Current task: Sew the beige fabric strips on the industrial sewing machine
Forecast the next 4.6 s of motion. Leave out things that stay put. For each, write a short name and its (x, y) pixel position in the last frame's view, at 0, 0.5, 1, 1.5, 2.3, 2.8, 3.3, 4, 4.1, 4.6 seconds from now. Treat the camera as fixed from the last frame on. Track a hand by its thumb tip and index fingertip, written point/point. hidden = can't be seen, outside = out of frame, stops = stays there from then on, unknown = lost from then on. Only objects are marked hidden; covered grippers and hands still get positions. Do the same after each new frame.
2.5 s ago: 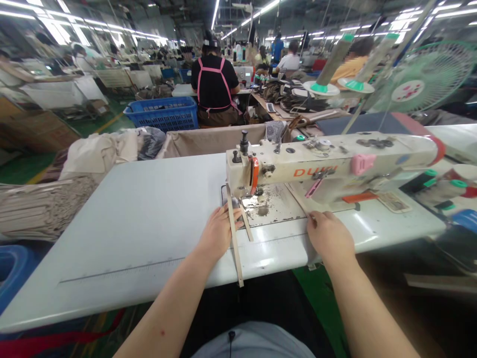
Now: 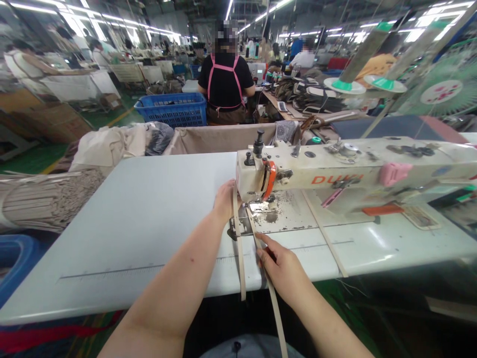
beige fabric strip: (268, 278) (265, 265) (256, 245) (254, 233) hidden hidden hidden hidden hidden hidden
beige fabric strip: (324, 234) (324, 234) (324, 234) (319, 214) (307, 268) (298, 288) (276, 299) (270, 278) (270, 277) (271, 269)
right hand: (260, 247)/(254, 233) (261, 249)/(256, 233) (298, 230)/(295, 228) (323, 225)/(321, 224) (297, 251)/(291, 260) (287, 254)/(280, 250) (262, 251)/(254, 236) (260, 243)/(254, 229) stops

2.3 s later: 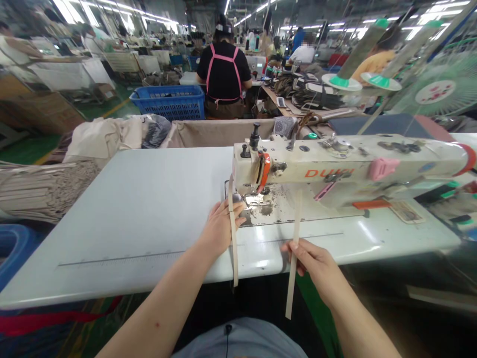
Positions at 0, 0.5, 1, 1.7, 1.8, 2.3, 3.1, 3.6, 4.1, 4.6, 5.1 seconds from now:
beige fabric strip: (294, 249) (286, 266) (266, 275) (263, 265) (263, 264) (260, 255) (250, 226) (248, 212) hidden hidden hidden
left hand: (241, 216)/(246, 207) (241, 214)/(244, 203) (242, 189)/(244, 185) (240, 185)/(242, 185) (239, 185)/(241, 186) (238, 190)/(240, 193) (240, 219)/(248, 210) (241, 219)/(247, 210) (242, 218)/(246, 208) (242, 218)/(246, 206) (234, 200)/(241, 192)
right hand: (289, 240)/(283, 249) (280, 243)/(274, 241) (257, 241)/(249, 227) (255, 233)/(249, 221) (255, 233)/(249, 221) (255, 236)/(251, 222) (271, 232)/(266, 229) (270, 232)/(265, 232) stops

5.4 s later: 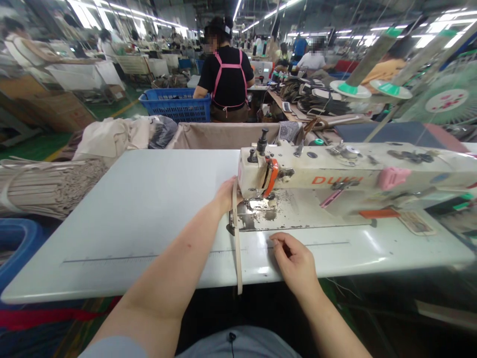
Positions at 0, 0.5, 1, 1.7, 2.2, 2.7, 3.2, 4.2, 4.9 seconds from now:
beige fabric strip: (237, 239) (237, 239) (238, 241) (240, 245) (239, 243) (230, 243) (231, 244) (231, 246) (229, 243)
right hand: (275, 240)/(270, 240) (275, 240)/(270, 240) (276, 241)/(270, 241) (280, 273)/(273, 271) (256, 318)/(253, 322) (274, 325)/(270, 327) (278, 328)/(274, 325) (288, 328)/(282, 319) (288, 329)/(285, 319)

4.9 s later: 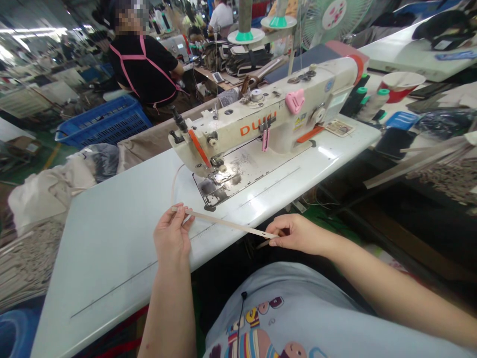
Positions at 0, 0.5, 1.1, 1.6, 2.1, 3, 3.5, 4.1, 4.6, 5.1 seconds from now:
beige fabric strip: (195, 214) (193, 214) (190, 216) (189, 216) (184, 213) (181, 210) (185, 208) (184, 211) stops
left hand: (185, 205)/(181, 205) (182, 203)/(180, 203) (177, 202)/(178, 198) (172, 203)/(175, 198) (165, 202)/(173, 197) (161, 201)/(171, 194) (166, 203)/(172, 193) (169, 202)/(171, 201) (170, 203)/(171, 201) (171, 206)/(169, 207)
right hand: (268, 245)/(268, 241) (265, 242)/(263, 243) (264, 245)/(264, 245) (263, 245)/(264, 244) (263, 242)/(267, 244) (259, 245)/(263, 247) (263, 246)/(268, 247) (261, 239)/(264, 244) (262, 237)/(269, 245) (265, 231)/(271, 239)

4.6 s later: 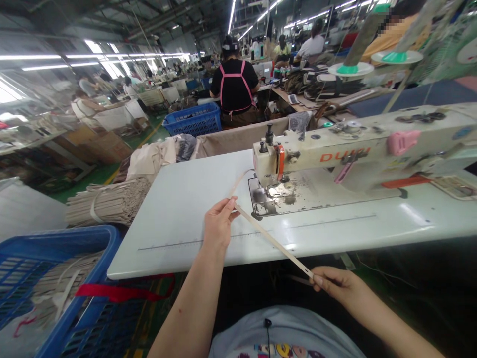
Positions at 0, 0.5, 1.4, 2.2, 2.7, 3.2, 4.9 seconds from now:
beige fabric strip: (241, 211) (239, 212) (241, 216) (238, 217) (257, 227) (268, 232) (238, 228)
left hand: (235, 199)/(234, 197) (232, 202)/(229, 202) (232, 200)/(233, 198) (232, 201)/(231, 196) (257, 218)/(256, 217) (269, 228)/(263, 218) (247, 221)/(248, 225)
right hand: (309, 273)/(313, 286) (317, 269)/(319, 281) (312, 282)/(310, 291) (314, 292)/(306, 283) (423, 283)/(410, 281) (383, 262)/(378, 267) (400, 171)/(388, 170)

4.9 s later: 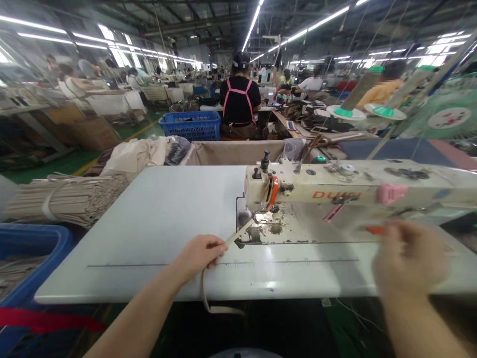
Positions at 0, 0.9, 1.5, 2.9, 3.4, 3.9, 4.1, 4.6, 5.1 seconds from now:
beige fabric strip: (215, 255) (261, 262) (261, 260) (257, 264) (261, 266) (265, 273) stops
left hand: (226, 248)/(227, 252) (245, 235)/(257, 224) (245, 235)/(257, 227) (239, 237)/(255, 226) stops
right hand: (389, 226)/(377, 221) (259, 251)/(252, 239) (260, 251)/(251, 237) (264, 270)/(263, 252) (263, 267)/(262, 273) (269, 292)/(263, 315) (270, 306)/(263, 333) (269, 304)/(265, 333) (269, 303)/(265, 329)

